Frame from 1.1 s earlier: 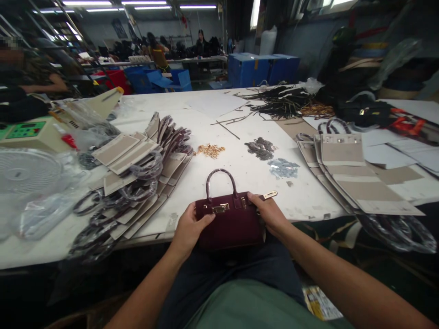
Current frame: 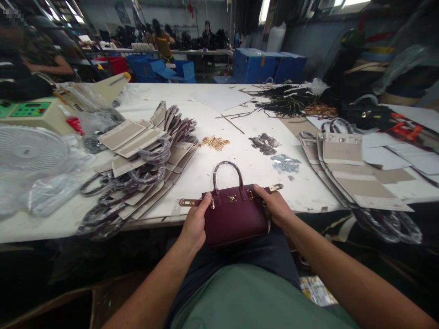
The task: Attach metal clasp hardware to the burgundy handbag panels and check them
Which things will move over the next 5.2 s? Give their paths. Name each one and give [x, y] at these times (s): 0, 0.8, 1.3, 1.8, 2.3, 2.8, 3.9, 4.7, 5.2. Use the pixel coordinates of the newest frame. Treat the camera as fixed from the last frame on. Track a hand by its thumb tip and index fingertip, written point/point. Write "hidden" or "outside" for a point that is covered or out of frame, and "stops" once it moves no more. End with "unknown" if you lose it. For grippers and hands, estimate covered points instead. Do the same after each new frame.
burgundy handbag panel with beige backing and gold clasp: [235, 218] [240, 266] [243, 250] [231, 212] [230, 209] [230, 206] [231, 208] [218, 203] [221, 246]
tape-wrapped hand tool: [268, 219] [277, 239] [285, 257] [265, 216] [240, 159] [220, 173] [221, 177] hidden hidden
left hand: [211, 194]/[218, 194] [195, 235]/[201, 213] [214, 220]/[213, 210] [219, 193]/[212, 194] [216, 191]/[210, 195] [216, 189]/[211, 195] [216, 190]/[212, 194] [213, 199]/[207, 200] [254, 285]/[228, 221]
right hand: [255, 186]/[252, 192] [281, 223]/[269, 229] [271, 205]/[262, 211] [243, 185]/[247, 193] [238, 128]/[240, 134] [208, 150]/[208, 155] [205, 155]/[206, 160] unknown

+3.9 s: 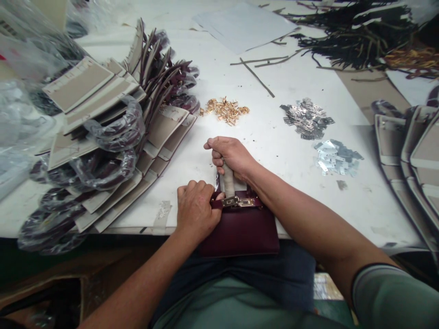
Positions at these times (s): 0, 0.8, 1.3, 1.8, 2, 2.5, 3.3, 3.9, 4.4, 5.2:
burgundy handbag panel with beige backing and gold clasp: [240, 228] [221, 225] hidden hidden hidden [279, 285] [290, 289] [282, 284] [278, 290] [284, 288]
tape-wrapped hand tool: [228, 179] hidden hidden hidden hidden hidden [232, 267] [221, 262] hidden hidden
left hand: [218, 193]/[212, 199] [212, 218]/[203, 217] unknown

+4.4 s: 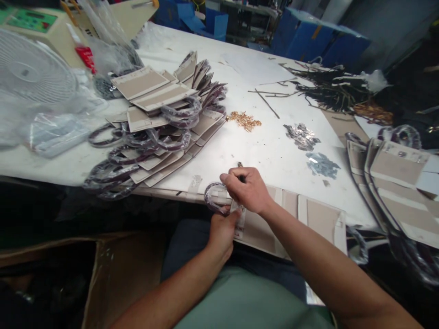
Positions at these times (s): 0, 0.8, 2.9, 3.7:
burgundy handbag panel with beige backing and gold clasp: [288, 224] [292, 225] [270, 217] [286, 222]
left hand: [245, 209]/[241, 207] [246, 210]/[243, 207] [230, 192]/[238, 179] [237, 200]/[242, 181]
right hand: [222, 174]/[238, 192] [253, 176]/[263, 196] [271, 173]/[268, 172] [322, 164]/[316, 166]

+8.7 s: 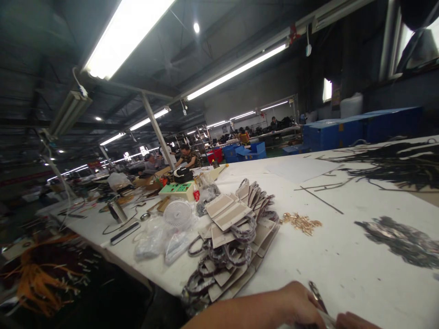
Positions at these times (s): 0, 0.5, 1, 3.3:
burgundy handbag panel with beige backing and gold clasp: [325, 320] outside outside outside
left hand: outside/[329, 323] outside/[327, 323] outside/[331, 315] outside/[324, 314]

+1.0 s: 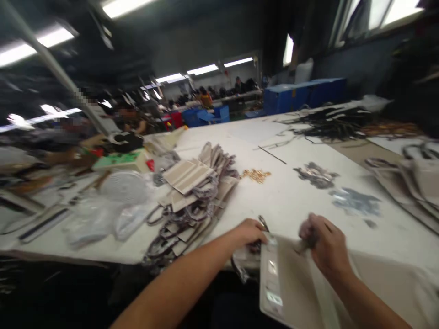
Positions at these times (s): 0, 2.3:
burgundy handbag panel with beige backing and gold clasp: [336, 297] [314, 285]

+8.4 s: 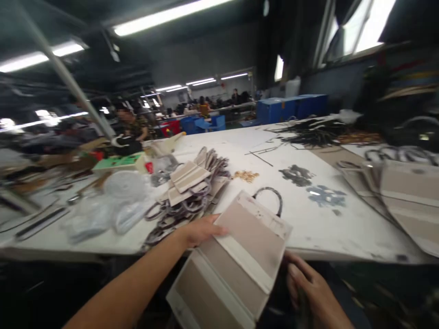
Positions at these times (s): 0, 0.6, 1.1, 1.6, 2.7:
burgundy handbag panel with beige backing and wrapped handles: [230, 265] [253, 266] [238, 260] [229, 261] [223, 259]
left hand: [234, 233]/[239, 226] [256, 226]/[263, 242] [258, 224]/[262, 220] [254, 228]/[260, 223] [253, 237]/[257, 227]
right hand: [289, 265]/[281, 252] [304, 276]/[290, 270] [283, 257]/[276, 269] [270, 272]/[270, 291] [266, 235]/[263, 224]

